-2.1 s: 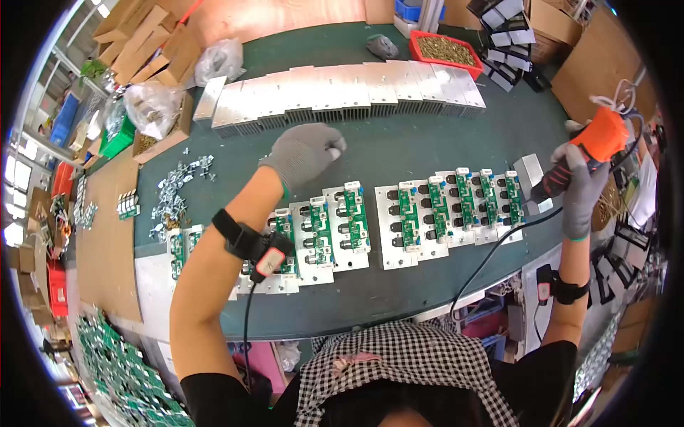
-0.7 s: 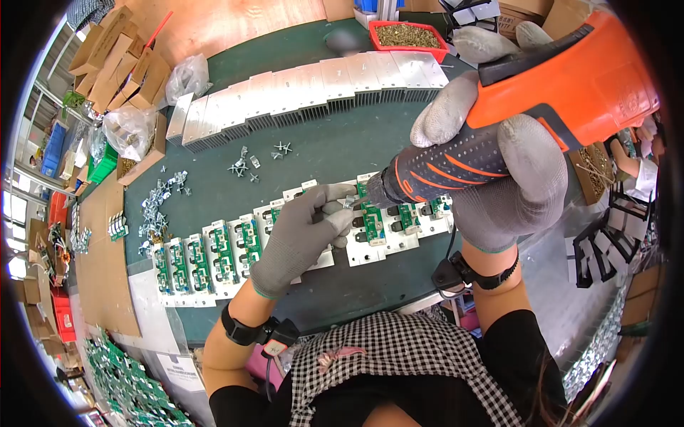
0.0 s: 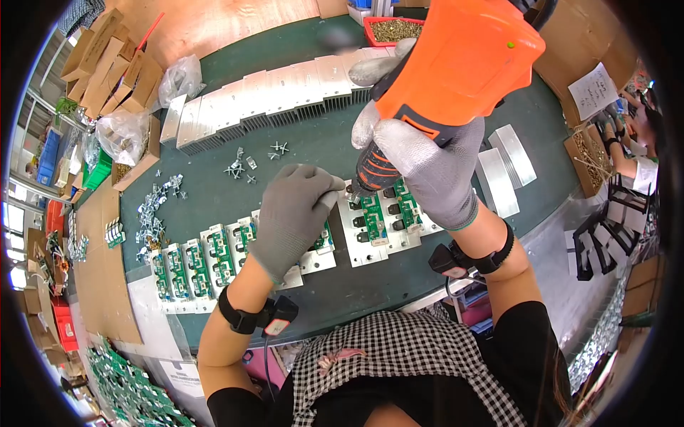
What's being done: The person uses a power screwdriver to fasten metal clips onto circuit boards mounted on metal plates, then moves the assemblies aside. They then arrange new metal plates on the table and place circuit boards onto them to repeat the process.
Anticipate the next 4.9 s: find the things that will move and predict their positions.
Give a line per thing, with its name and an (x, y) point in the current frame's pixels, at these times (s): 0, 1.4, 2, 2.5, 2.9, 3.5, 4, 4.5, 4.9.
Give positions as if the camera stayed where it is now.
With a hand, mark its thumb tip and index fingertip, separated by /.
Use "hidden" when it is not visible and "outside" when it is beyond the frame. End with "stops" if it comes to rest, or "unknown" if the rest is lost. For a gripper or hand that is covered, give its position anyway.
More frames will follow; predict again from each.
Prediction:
orange power screwdriver: (444, 91) (371, 72) (386, 79) (391, 76) (392, 76) (392, 76) (476, 103) (510, 158) (508, 153)
small metal clip with screw: hidden hidden hidden hidden hidden hidden (274, 172) (336, 207) (338, 216)
left hand: (337, 196)/(336, 185) (350, 200)/(338, 200) (366, 222)/(361, 189) (359, 208)/(352, 179) (352, 203)/(349, 190) (341, 204)/(341, 193) (271, 181)/(271, 173) (327, 210)/(332, 222) (330, 223)/(338, 232)
right hand: (384, 124)/(396, 49) (319, 114)/(356, 47) (328, 114)/(367, 56) (338, 115)/(350, 61) (327, 116)/(356, 46) (348, 106)/(345, 49) (445, 110)/(418, 43) (511, 152)/(491, 75) (458, 162)/(457, 77)

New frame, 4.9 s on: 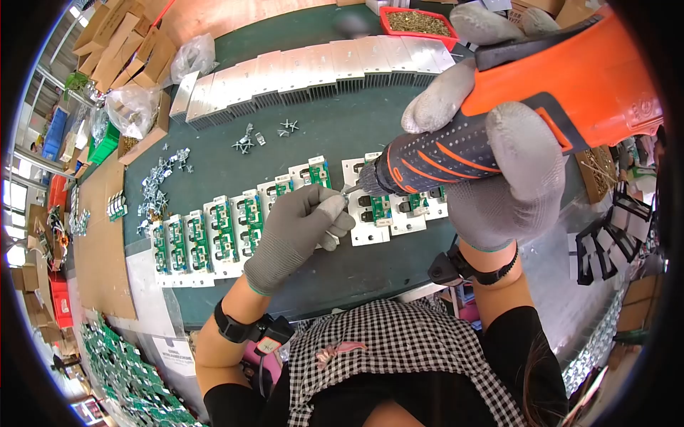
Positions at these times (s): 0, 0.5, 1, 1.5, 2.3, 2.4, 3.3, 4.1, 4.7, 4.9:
orange power screwdriver: (518, 120) (483, 111) (451, 95) (438, 99) (550, 82) (554, 77) (566, 94) (549, 81) (484, 50) (465, 44)
small metal clip with screw: (345, 191) (366, 205) hidden hidden hidden (350, 215) hidden hidden hidden hidden
small metal clip with screw: hidden hidden hidden hidden hidden hidden hidden (481, 106) (477, 117) (472, 117)
left hand: (337, 196)/(344, 208) (361, 214)/(360, 198) (366, 216)/(355, 208) (366, 216)/(357, 208) (366, 207)/(365, 142) (322, 145)/(317, 121) (371, 139)/(370, 123) (400, 175)/(391, 155) (398, 169)/(392, 162) (399, 172)/(390, 168)
right hand: (471, 124)/(470, 48) (416, 146)/(426, 70) (363, 148)/(396, 63) (373, 140)/(368, 100) (535, 79)/(535, 22) (544, 80)/(545, 27) (561, 95)/(548, 44) (526, 77)/(511, 27) (435, 75)/(455, 25) (415, 62)/(451, 23)

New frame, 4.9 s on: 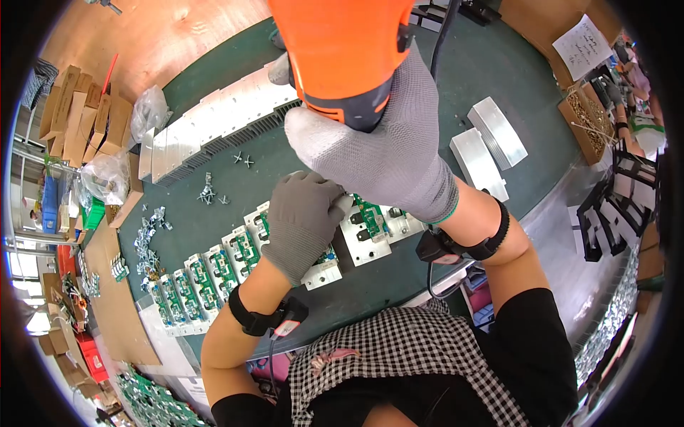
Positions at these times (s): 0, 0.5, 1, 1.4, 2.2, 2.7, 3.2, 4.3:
orange power screwdriver: (342, 59) (338, 66) (433, 37) (471, 79) (513, 179) (448, 137) (393, 135) (564, 78)
small metal clip with screw: (327, 200) (306, 208) (286, 215) (286, 215) hidden hidden hidden hidden
small metal clip with screw: hidden hidden hidden hidden (337, 223) (351, 232) hidden (339, 234)
left hand: (345, 202)/(336, 198) (345, 203)/(340, 194) (267, 156)/(268, 151) (264, 164)/(255, 154) (348, 239)/(338, 213) (352, 236)/(347, 219) (349, 234)/(339, 231) (299, 169)/(287, 148)
right hand: (284, 112)/(310, 41) (299, 119)/(307, 51) (376, 67)/outside (453, 108)/(403, 0) (438, 212)/(418, 65) (377, 185)/(379, 88) (322, 187)/(309, 159) (541, 77)/(540, 32)

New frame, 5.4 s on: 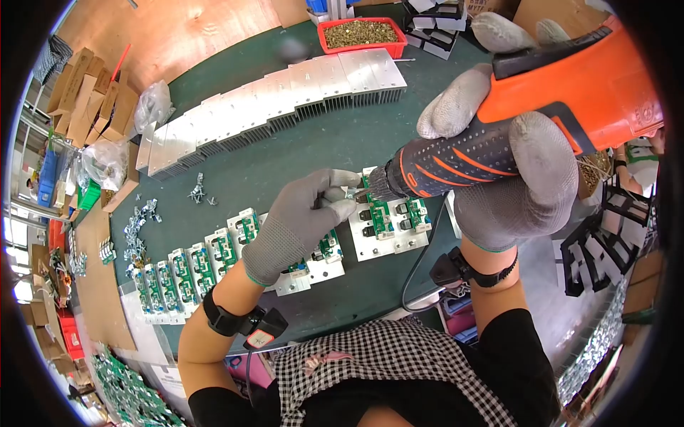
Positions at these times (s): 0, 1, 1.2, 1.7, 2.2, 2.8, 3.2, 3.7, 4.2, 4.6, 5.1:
orange power screwdriver: (529, 123) (451, 76) (430, 71) (396, 60) (393, 66) (364, 57) (356, 58) (381, 65) (381, 67) (386, 69) (391, 64)
left hand: (351, 208)/(353, 181) (353, 196)/(345, 187) (352, 200)/(346, 190) (363, 197)/(351, 187) (360, 195)/(345, 187) (362, 197)/(352, 188) (361, 199)/(352, 186) (379, 219)/(369, 178) (356, 194)/(343, 186) (355, 195)/(344, 187) (350, 198)/(348, 190)
right hand: (498, 137)/(490, 39) (394, 115)/(397, 37) (382, 109)/(375, 41) (355, 91)/(366, 37) (332, 102)/(372, 32) (326, 114)/(365, 43) (315, 112)/(350, 42) (329, 101)/(371, 43) (330, 105)/(362, 47) (337, 99)/(354, 49) (342, 105)/(336, 58)

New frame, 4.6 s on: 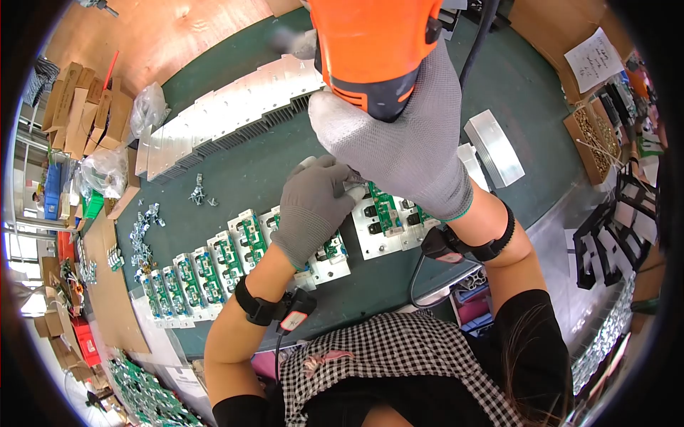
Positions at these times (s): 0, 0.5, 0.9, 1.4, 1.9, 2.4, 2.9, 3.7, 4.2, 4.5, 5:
orange power screwdriver: (376, 56) (382, 50) (400, 43) (531, 103) (582, 180) (528, 150) (453, 106) (407, 100) (612, 100) (643, 126) (577, 155)
metal plate with green circuit board: (377, 220) (377, 220) (377, 220) (377, 220) (377, 220) (377, 220) (377, 220) (377, 220) (374, 224) (363, 237) (363, 235)
small metal clip with screw: hidden hidden hidden (284, 159) (349, 207) (353, 266) (368, 214) hidden hidden hidden hidden
left hand: (356, 190)/(345, 182) (351, 193)/(349, 185) (199, 187)/(195, 180) (278, 163)/(288, 167) (332, 207)/(355, 220) (337, 236)/(355, 236) (366, 220)/(360, 210) (366, 219)/(362, 209) (405, 203)/(393, 138) (396, 206)/(370, 164) (437, 172)/(421, 147)
right hand: (322, 95)/(336, 35) (328, 102)/(316, 48) (349, 80)/outside (493, 126)/outside (582, 204)/(530, 36) (450, 174)/(479, 42) (366, 150)/(378, 82) (331, 168)/(373, 83) (565, 92)/(574, 45) (624, 106)/(633, 86) (524, 156)/(548, 105)

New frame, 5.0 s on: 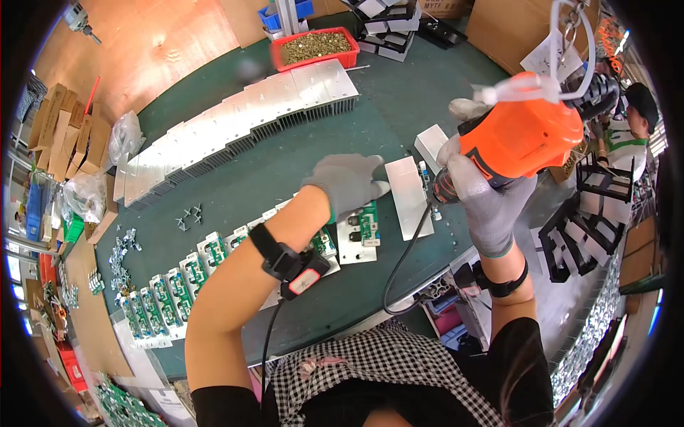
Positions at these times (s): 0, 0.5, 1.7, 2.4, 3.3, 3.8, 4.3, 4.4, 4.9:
orange power screwdriver: (508, 149) (576, 150) (480, 118) (450, 120) (353, 78) (338, 77) (392, 63) (402, 75) (467, 158)
metal plate with green circuit board: (410, 197) (407, 208) (368, 219) stops
small metal clip with screw: hidden hidden hidden (279, 205) (316, 196) (317, 198) (279, 211) (279, 211) hidden
left hand: (387, 187)/(373, 166) (408, 170)/(394, 165) (265, 180)/(263, 184) (310, 193)/(312, 210) (327, 213)/(321, 200) (327, 214)/(322, 201) (239, 202)/(232, 190) (215, 210)/(211, 199) (300, 224)/(311, 206)
right hand: (452, 159)/(472, 108) (543, 147)/(559, 108) (477, 127)/(446, 29) (395, 140)/(415, 17) (306, 117)/(307, 67) (294, 125)/(297, 80) (349, 91)/(337, 21) (364, 97)/(352, 20) (462, 156)/(436, 13)

